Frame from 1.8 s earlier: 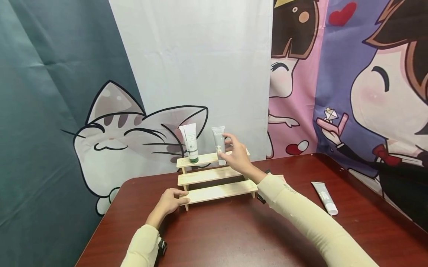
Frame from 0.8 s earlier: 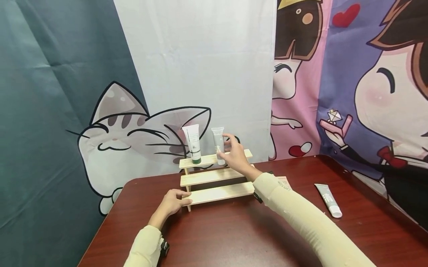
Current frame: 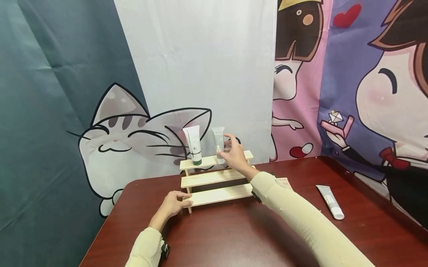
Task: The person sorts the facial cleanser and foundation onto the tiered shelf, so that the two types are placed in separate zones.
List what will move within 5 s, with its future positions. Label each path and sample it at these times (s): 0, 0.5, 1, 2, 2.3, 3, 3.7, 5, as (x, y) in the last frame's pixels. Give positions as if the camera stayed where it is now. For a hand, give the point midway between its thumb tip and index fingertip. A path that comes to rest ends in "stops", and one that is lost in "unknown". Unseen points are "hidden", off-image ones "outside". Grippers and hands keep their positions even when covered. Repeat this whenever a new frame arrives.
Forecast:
right hand: (220, 143) (218, 143) (218, 144) (224, 147) (230, 148) (243, 154) (263, 160) (302, 175)

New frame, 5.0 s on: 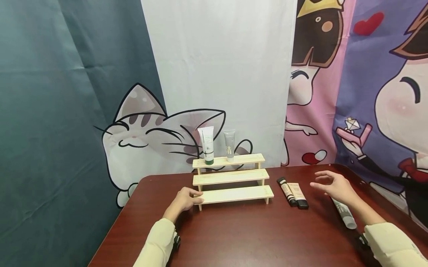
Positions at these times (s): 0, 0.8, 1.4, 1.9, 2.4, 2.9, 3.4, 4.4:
silver-gray cleanser tube: (344, 212) (344, 212) (344, 212) (340, 209) (334, 206) (329, 202) (322, 197) (307, 185)
right hand: (314, 181) (333, 197) (340, 204) (338, 206) unknown

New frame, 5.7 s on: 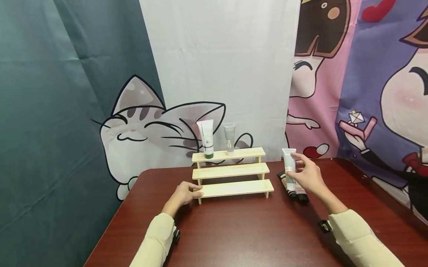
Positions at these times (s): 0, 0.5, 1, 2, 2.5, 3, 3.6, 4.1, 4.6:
silver-gray cleanser tube: (290, 169) (283, 165) (276, 159) (266, 153) (262, 149) (258, 146) (256, 143) (250, 140) (247, 138)
right hand: (290, 163) (283, 159) (275, 153) (266, 148) (262, 145) (258, 142) (256, 139) (251, 136) (247, 134)

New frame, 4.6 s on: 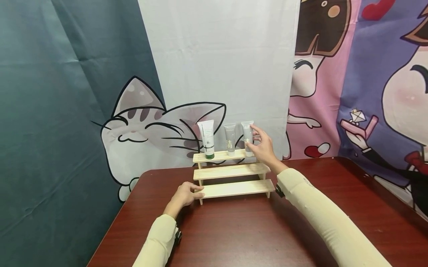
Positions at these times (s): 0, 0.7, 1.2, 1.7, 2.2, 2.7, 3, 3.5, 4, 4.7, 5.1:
right hand: (248, 134) (251, 134) (252, 135) (252, 137) (255, 139) (260, 143) (262, 146) (269, 152) (275, 160) (281, 170) (284, 173)

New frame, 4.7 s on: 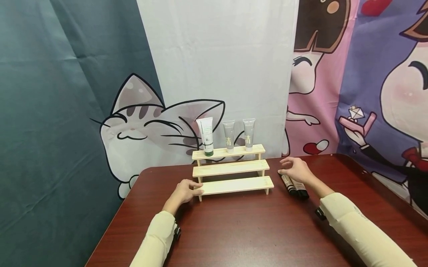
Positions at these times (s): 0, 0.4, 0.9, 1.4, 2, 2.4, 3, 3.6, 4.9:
black and beige foundation tube: (287, 182) (287, 182) (287, 182) (287, 182) (286, 181) (285, 181) (284, 180) (283, 178) (284, 173)
right hand: (280, 167) (283, 170) (284, 174) (285, 176) (285, 177) (282, 178) (280, 177) (280, 176) (282, 168)

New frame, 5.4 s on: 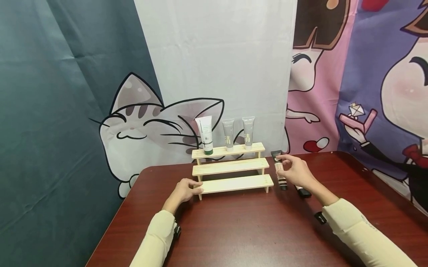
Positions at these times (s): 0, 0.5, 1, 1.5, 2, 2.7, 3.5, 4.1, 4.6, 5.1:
black and beige foundation tube: (280, 171) (275, 168) (271, 165) (265, 163) (259, 163) (251, 162) (239, 157) (233, 156) (229, 154) (226, 153)
right hand: (278, 165) (273, 163) (270, 161) (263, 159) (257, 159) (249, 158) (238, 153) (232, 153) (228, 150) (224, 150)

